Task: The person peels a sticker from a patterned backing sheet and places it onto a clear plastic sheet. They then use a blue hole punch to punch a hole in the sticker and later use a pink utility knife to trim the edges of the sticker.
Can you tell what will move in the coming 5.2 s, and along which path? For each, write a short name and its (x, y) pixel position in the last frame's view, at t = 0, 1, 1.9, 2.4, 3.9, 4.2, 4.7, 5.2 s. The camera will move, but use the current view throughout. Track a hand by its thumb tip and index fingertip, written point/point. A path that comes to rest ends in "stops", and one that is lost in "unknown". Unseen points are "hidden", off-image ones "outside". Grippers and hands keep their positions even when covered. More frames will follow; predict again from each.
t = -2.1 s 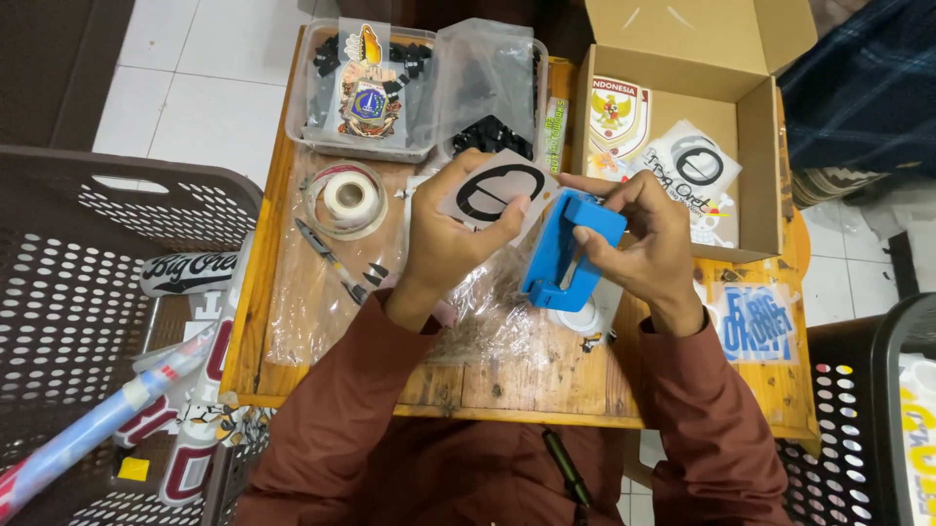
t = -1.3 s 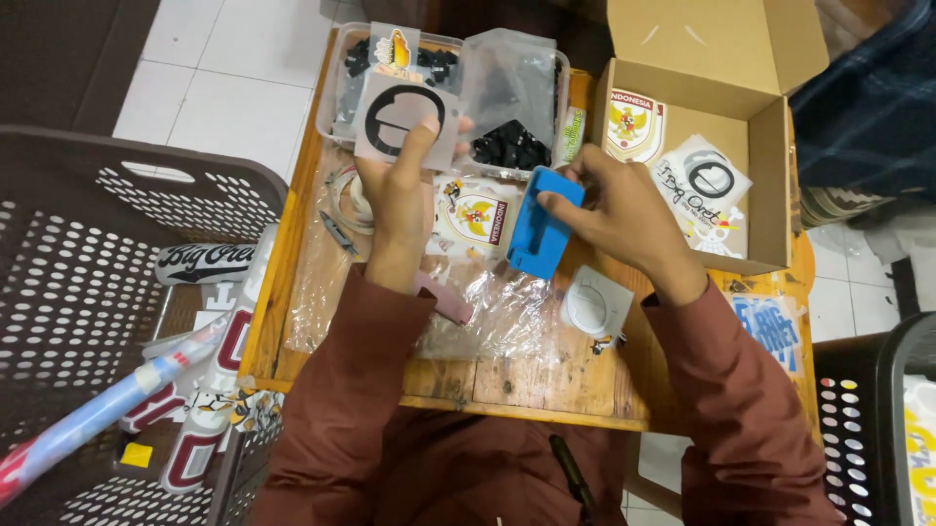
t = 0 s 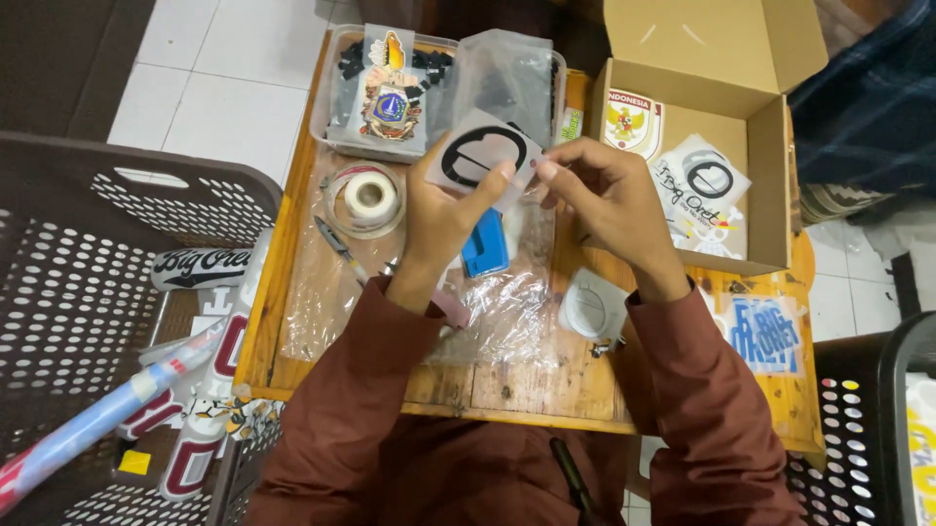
translucent sticker with black O logo: (486, 158) (526, 183) (524, 191) (488, 169) (472, 168) (531, 197) (542, 239) (541, 252)
pink-handled snips: (445, 304) (445, 304) (445, 304) (445, 304) (517, 272) (635, 192) (612, 215) (615, 216)
left hand: (513, 168)/(498, 138) (543, 202)/(539, 145) (534, 192)/(541, 159) (500, 177)/(483, 114) (485, 142)/(478, 120) (544, 178)/(542, 158) (566, 213)/(574, 198) (560, 214)/(565, 211)
right hand: (541, 169)/(533, 165) (553, 189)/(558, 174) (550, 186)/(550, 174) (532, 187)/(541, 181) (521, 294)/(502, 287) (593, 203)/(595, 185) (568, 221)/(576, 223) (573, 225)/(574, 220)

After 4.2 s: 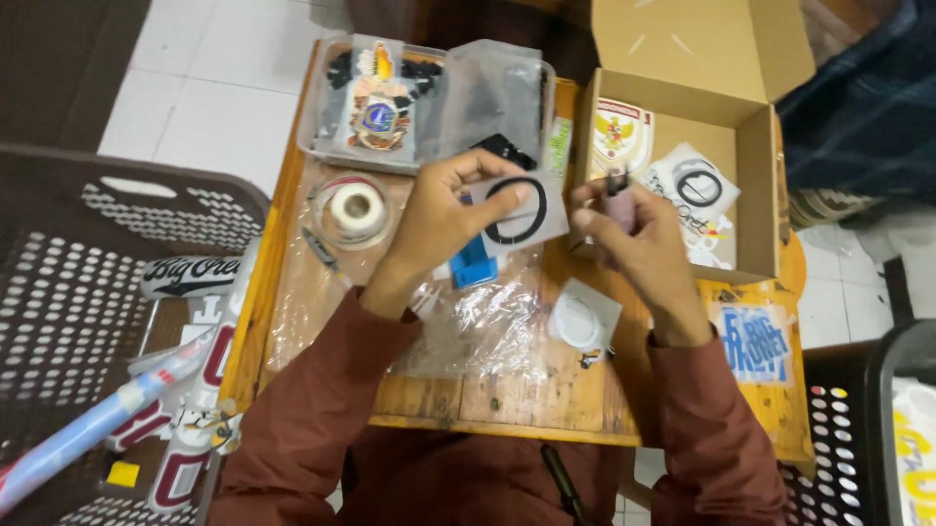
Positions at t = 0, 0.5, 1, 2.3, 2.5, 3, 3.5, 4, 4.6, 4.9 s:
translucent sticker with black O logo: (515, 210) (527, 251) (527, 263) (481, 192) (449, 164) (455, 161) (447, 159) (444, 159) (473, 176) (482, 185)
blue hole punch: (471, 256) (471, 256) (471, 256) (471, 256) (471, 256) (471, 256) (452, 251) (460, 258) (563, 201) (566, 213)
pink-handled snips: (619, 205) (596, 226) (600, 227) (587, 232) (512, 291) (432, 325) (459, 340) stops
left hand: (527, 191)/(525, 171) (550, 226)/(559, 211) (544, 226)/(550, 223) (474, 162)/(473, 151) (434, 136)/(429, 129) (442, 141)/(433, 133) (438, 142)/(428, 127) (439, 144)/(418, 116) (478, 169)/(471, 140) (510, 184)/(498, 152)
right hand: (578, 215)/(580, 196) (554, 232)/(562, 234) (559, 236)/(560, 231) (588, 216)/(558, 227) (510, 295)/(482, 294) (439, 349)/(447, 331) (464, 250)/(498, 252) (470, 249)/(492, 267) (588, 195)/(602, 215) (581, 223)/(614, 158)

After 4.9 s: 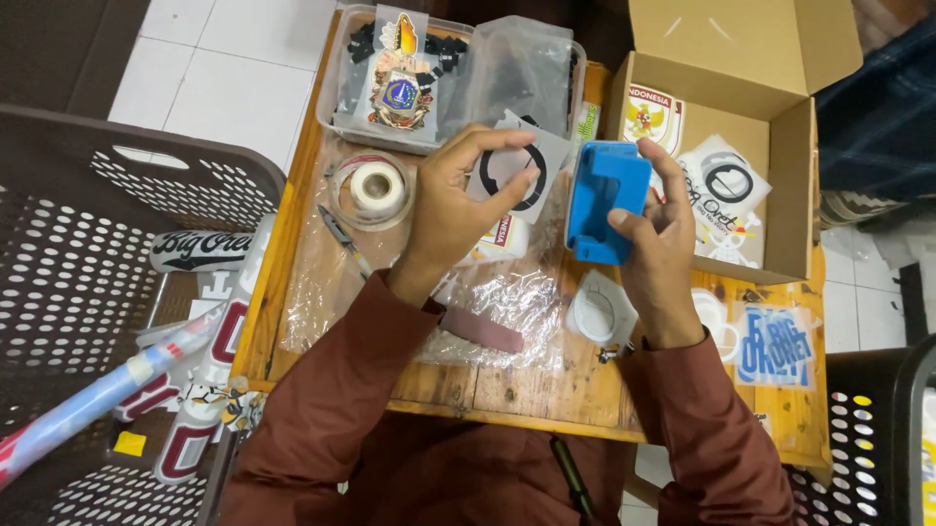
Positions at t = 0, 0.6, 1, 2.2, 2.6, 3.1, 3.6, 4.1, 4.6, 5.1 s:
translucent sticker with black O logo: (515, 169) (528, 186) (537, 212) (554, 220) (537, 214) (535, 212) (536, 211) (532, 209) stops
blue hole punch: (607, 203) (603, 210) (602, 221) (642, 216) (603, 228) (594, 243) stops
left hand: (544, 170)/(535, 135) (557, 188)/(559, 158) (560, 208)/(556, 202) (558, 258)/(563, 253) (566, 217)/(564, 210) (555, 207)/(549, 206) (559, 208)/(550, 209) (556, 205)/(549, 207) (571, 228)/(540, 235) (572, 239)/(550, 231)
right hand: (613, 215)/(650, 148) (583, 239)/(631, 168) (570, 243)/(629, 205) (585, 258)/(625, 274) (581, 254)/(637, 189) (601, 229)/(615, 188) (597, 220)/(599, 195) (587, 228)/(603, 199) (590, 223)/(602, 198) (591, 227)/(608, 216)

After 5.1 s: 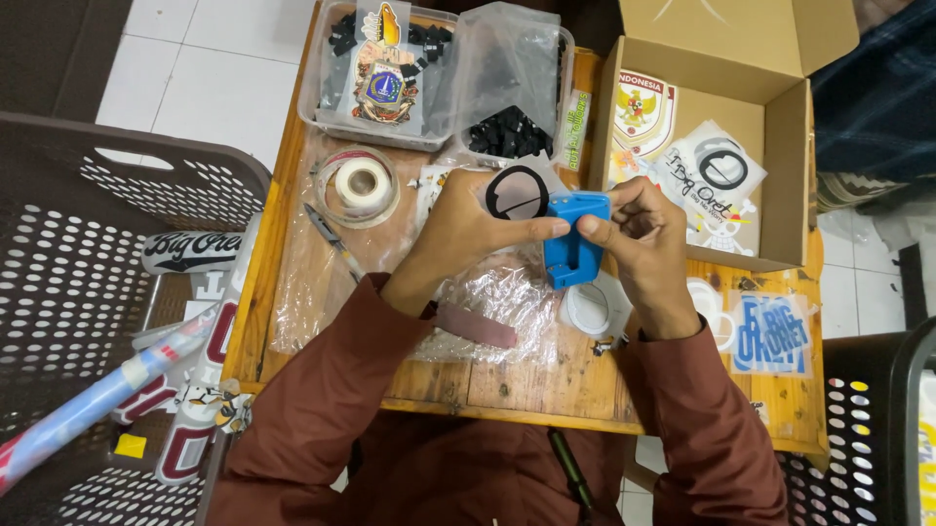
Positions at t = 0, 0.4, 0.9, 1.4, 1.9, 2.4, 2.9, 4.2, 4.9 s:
translucent sticker with black O logo: (518, 194) (519, 198) (520, 199) (506, 180) (468, 148) (340, 99) (278, 86) (345, 104) (553, 231)
blue hole punch: (575, 238) (576, 237) (584, 240) (581, 231) (551, 245) (488, 231) (429, 219) stops
left hand: (561, 231)/(538, 223) (552, 197)/(541, 217) (548, 193)/(525, 231) (520, 171)/(510, 205) (486, 133)/(487, 166) (342, 73)/(359, 78) (267, 58)/(289, 67) (344, 82)/(352, 84) (563, 222)/(564, 208)
right hand: (582, 217)/(599, 205) (584, 216)/(601, 206) (586, 212)/(601, 196) (584, 201)/(603, 159) (549, 212)/(573, 188) (478, 187)/(496, 198) (411, 173)/(439, 197) (492, 170)/(487, 159) (605, 357)/(597, 342)

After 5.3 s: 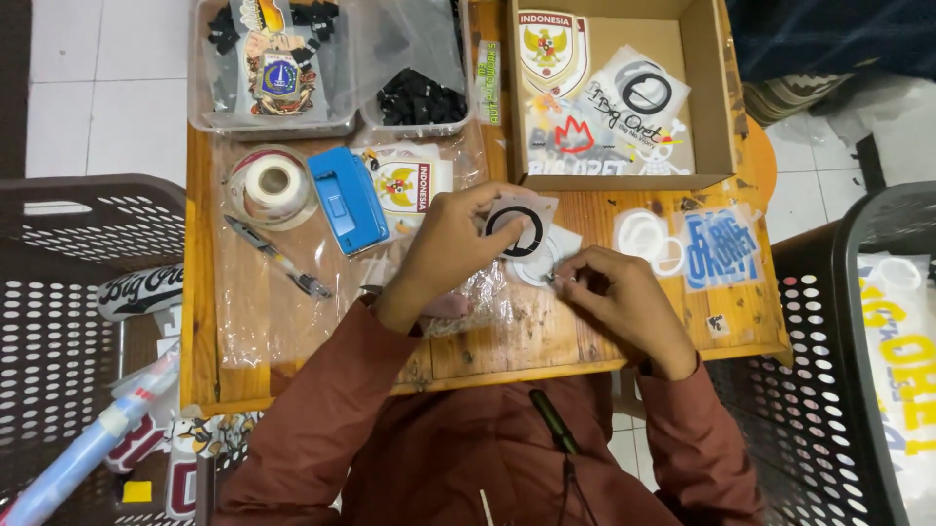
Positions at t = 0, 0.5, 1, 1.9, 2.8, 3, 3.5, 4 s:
translucent sticker with black O logo: (515, 229) (528, 249) (540, 247) (534, 260) stops
small black and metal ring clasp: (556, 278) (560, 264) (561, 263) (563, 256) (563, 257) (562, 257) (561, 259) (563, 270)
left hand: (526, 219)/(536, 192) (544, 244)/(557, 238) (547, 249)/(556, 252) (552, 262)/(554, 254) (551, 257)/(558, 255) (555, 258)/(560, 252) (555, 261)/(546, 255) (553, 256)/(544, 252)
right hand: (556, 287)/(556, 278) (558, 267)/(572, 259) (557, 267)/(576, 248) (557, 263)/(569, 255) (557, 265)/(564, 252) (559, 266)/(563, 252) (556, 267)/(563, 254) (577, 283)/(576, 274)

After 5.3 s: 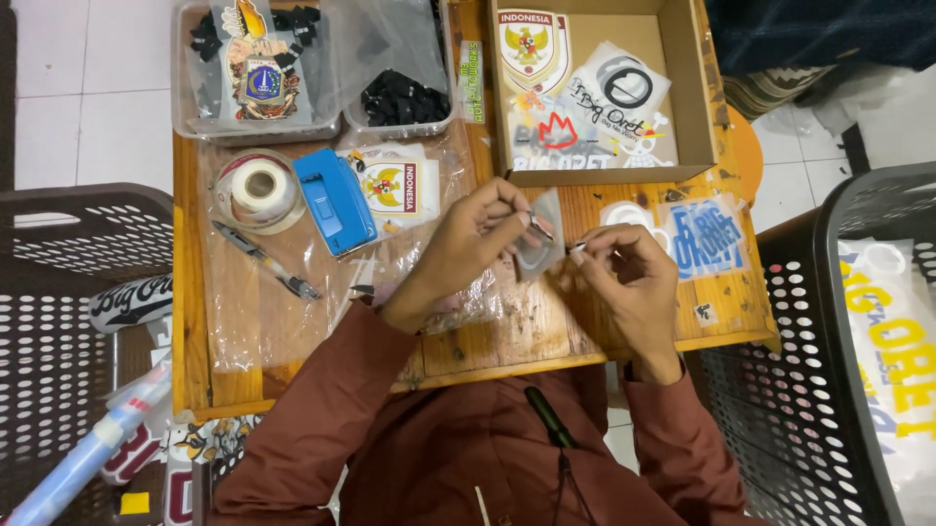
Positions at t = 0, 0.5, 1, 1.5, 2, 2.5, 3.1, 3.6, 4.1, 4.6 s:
translucent sticker with black O logo: (537, 238) (487, 175) (469, 208) (480, 220) (476, 220) (482, 220) (471, 197) (485, 220) (491, 193) (481, 176)
translucent sticker with white O logo: (541, 237) (491, 175) (473, 209) (485, 222) (481, 222) (487, 223) (475, 198) (489, 223) (495, 195) (485, 177)
small black and metal ring clasp: (556, 238) (512, 170) (498, 172) (502, 181) (503, 177) (501, 173) (498, 161) (506, 173) (514, 167) (508, 156)
left hand: (524, 222)/(526, 215) (470, 146)/(474, 138) (480, 153)/(463, 141) (493, 171)/(477, 163) (487, 170)/(480, 155) (496, 178)/(491, 137) (492, 165)/(498, 154) (503, 185)/(505, 174) (490, 175)/(495, 170) (468, 151)/(483, 152)
right hand: (574, 253)/(592, 246) (531, 178)/(523, 166) (508, 180)/(508, 163) (501, 186)/(504, 172) (505, 180)/(508, 166) (508, 177)/(512, 165) (503, 177)/(507, 163) (509, 169)/(515, 162) (545, 171)/(558, 166) (539, 161)/(550, 148)

